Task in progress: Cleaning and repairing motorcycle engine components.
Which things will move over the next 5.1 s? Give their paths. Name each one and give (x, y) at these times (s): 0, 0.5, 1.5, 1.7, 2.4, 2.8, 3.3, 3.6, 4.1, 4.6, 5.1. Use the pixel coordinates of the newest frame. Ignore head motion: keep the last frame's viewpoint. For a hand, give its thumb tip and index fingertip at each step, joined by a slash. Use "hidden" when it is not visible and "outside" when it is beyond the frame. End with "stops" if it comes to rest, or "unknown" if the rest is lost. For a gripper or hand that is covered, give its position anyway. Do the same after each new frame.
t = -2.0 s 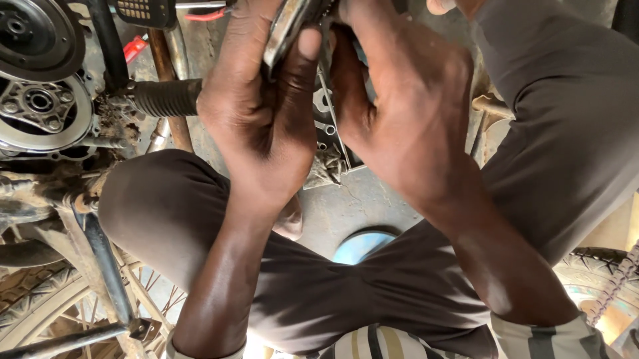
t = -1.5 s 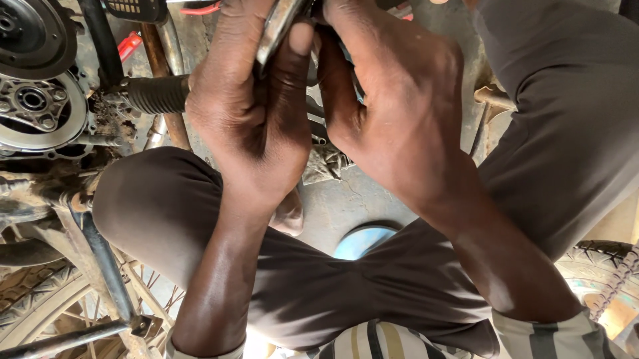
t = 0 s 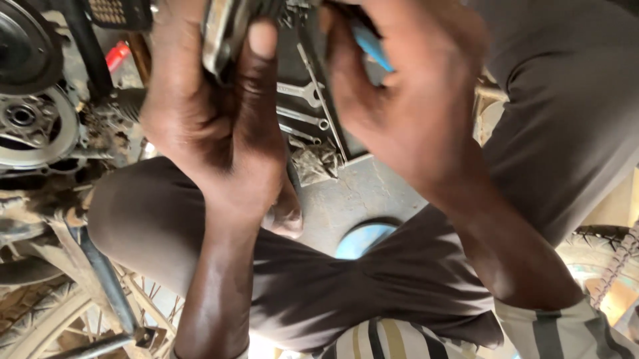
round ribbed metal cover: (230, 20) (256, 24) (267, 21) (262, 19) (262, 11) (266, 3) (265, 8) (266, 8) (259, 6) (261, 6) (264, 2)
blue hacksaw blade scraper: (373, 48) (381, 40) (381, 44) (383, 44) (398, 11) (385, 38) (370, 42) (374, 42) (381, 42) (378, 46) (385, 31)
left hand: (263, 53)/(221, 6) (273, 46)/(225, 10) (284, 42)/(247, 1) (284, 42)/outside (279, 40)/(243, 2) (278, 35)/outside (279, 36)/outside (278, 35)/outside (277, 32)/outside (278, 32)/outside (279, 32)/outside
right hand: (334, 19)/(321, 7) (363, 22)/(343, 0) (354, 9)/(354, 8) (340, 8)/(342, 13) outside/(344, 2) (357, 2)/outside (349, 4)/outside (341, 4)/outside (344, 0)/outside (348, 0)/outside outside

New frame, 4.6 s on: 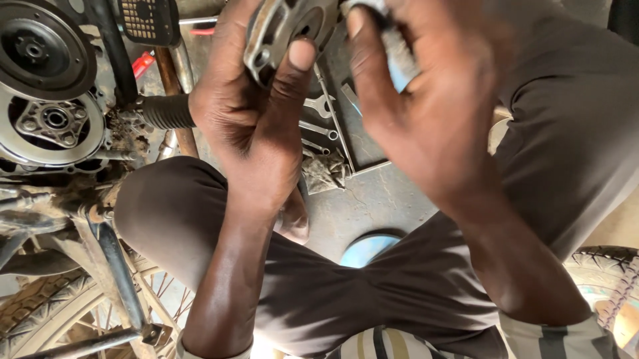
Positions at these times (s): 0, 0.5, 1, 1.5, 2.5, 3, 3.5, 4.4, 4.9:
round ribbed metal cover: (293, 27) (295, 23) (306, 23) (302, 28) (303, 31) (307, 29) (308, 28) (312, 30) (307, 32)
blue hacksaw blade scraper: (399, 66) (407, 53) (403, 57) (396, 57) (403, 49) (408, 45) (426, 32) (398, 45) (401, 63)
left hand: (306, 50)/(268, 10) (307, 50)/(267, 13) (320, 51)/outside (319, 48)/outside (317, 51)/outside (322, 50)/outside (327, 54)/outside (326, 53)/outside (321, 59)/outside
right hand: (374, 24)/(369, 21) (380, 16)/(379, 9) (372, 5)/outside (363, 10)/(375, 1) (366, 5)/outside (361, 11)/(364, 3) outside (355, 11)/(363, 18) (363, 3)/(375, 1)

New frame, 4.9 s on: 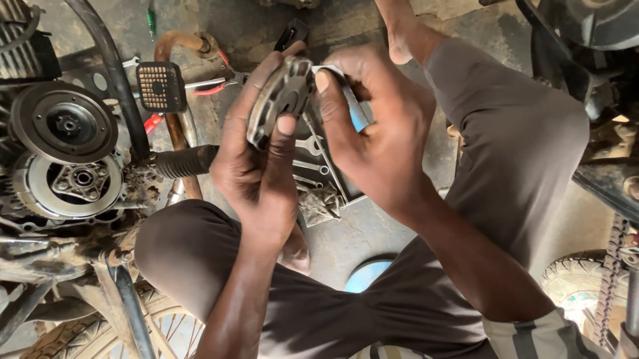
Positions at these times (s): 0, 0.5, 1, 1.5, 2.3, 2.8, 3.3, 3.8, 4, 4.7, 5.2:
round ribbed metal cover: (282, 100) (276, 101) (278, 99) (289, 99) (265, 107) (250, 110) (246, 116) (247, 132) (250, 137) (254, 136) (258, 132)
blue hacksaw blade scraper: (356, 116) (354, 114) (355, 113) (364, 108) (346, 119) (332, 125) (337, 171) (351, 150) (323, 160) (322, 190) (331, 189)
left hand: (294, 118)/(269, 77) (289, 119)/(262, 78) (291, 113)/(264, 74) (297, 116)/(273, 80) (275, 123)/(247, 84) (258, 127)/(235, 88) (257, 131)/(238, 87) (252, 139)/(232, 90) (258, 141)/(237, 96) (266, 143)/(251, 103) (267, 141)/(255, 102)
right hand: (322, 76)/(331, 74) (318, 77)/(331, 80) (319, 70)/(331, 77) (324, 73)/(329, 76) (315, 89)/(319, 87) (290, 94)/(296, 91) (290, 111)/(296, 113) (320, 92)/(315, 90) (293, 121)/(284, 108) (287, 127)/(291, 108) (292, 124)/(296, 107)

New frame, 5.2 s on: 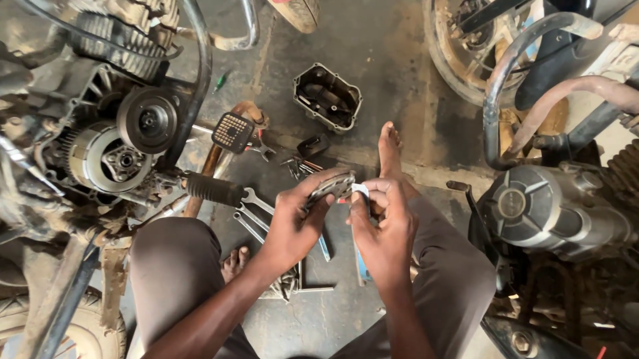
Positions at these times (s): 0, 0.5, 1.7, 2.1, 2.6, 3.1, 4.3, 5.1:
round ribbed metal cover: (329, 188) (331, 187) (332, 188) (333, 187) (336, 188) (338, 185) stops
blue hacksaw blade scraper: (359, 249) (359, 259) (369, 241) (371, 243) (375, 241) (373, 241) (369, 237) (366, 251)
left hand: (330, 197)/(340, 170) (328, 196)/(343, 169) (337, 196)/(346, 170) (337, 195)/(347, 169) (341, 196)/(350, 172) (341, 193)/(349, 169) stops
right hand: (353, 194)/(362, 186) (349, 198)/(359, 187) (358, 193)/(361, 188) (359, 192)/(362, 187) (362, 190)/(365, 187) (362, 190)/(366, 185) (366, 184)/(372, 184) (366, 185)/(372, 185)

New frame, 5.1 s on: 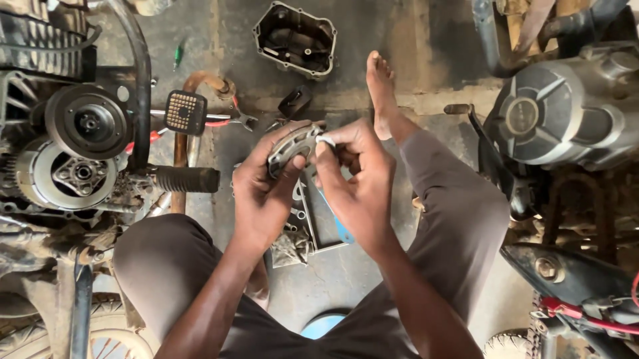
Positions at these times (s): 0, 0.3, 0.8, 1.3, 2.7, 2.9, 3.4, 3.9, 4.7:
round ribbed metal cover: (296, 149) (296, 149) (299, 151) (302, 150) (313, 147) (314, 144) (311, 143) (309, 145) (299, 142)
blue hacksaw blade scraper: (337, 219) (329, 147) (337, 142) (340, 142) (342, 197) (340, 194) (335, 192) (335, 194) (343, 191)
left hand: (302, 156)/(302, 126) (304, 157)/(304, 125) (305, 158)/(304, 125) (308, 154)/(309, 125) (314, 155)/(318, 122) (317, 152)/(320, 119) (313, 151)/(314, 117) (309, 157)/(314, 119) (305, 152)/(304, 120)
right hand: (321, 145)/(327, 144) (323, 144)/(329, 144) (324, 144)/(330, 140) (334, 144)/(341, 141) (339, 139)/(346, 139) (338, 137)/(346, 137) (333, 135)/(341, 137) (332, 135)/(339, 137) (329, 137)/(334, 137)

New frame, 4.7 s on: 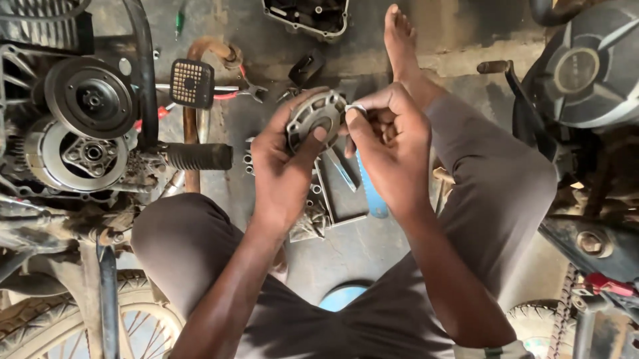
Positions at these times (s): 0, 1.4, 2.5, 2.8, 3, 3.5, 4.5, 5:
blue hacksaw blade scraper: (366, 175) (362, 113) (361, 117) (382, 193) (386, 191) (396, 164) (379, 147) (380, 148)
left hand: (324, 132)/(322, 96) (330, 131)/(334, 95) (327, 130)/(329, 97) (328, 131)/(332, 98) (327, 130)/(329, 99) (328, 134)/(317, 97) (328, 134)/(332, 100) (325, 131)/(335, 102)
right hand: (350, 114)/(356, 114) (355, 118)/(363, 116) (354, 114)/(365, 112) (356, 114)/(365, 113) (360, 115)/(368, 111) (385, 101)/(374, 106) (360, 133)/(356, 124) (362, 129)/(362, 120)

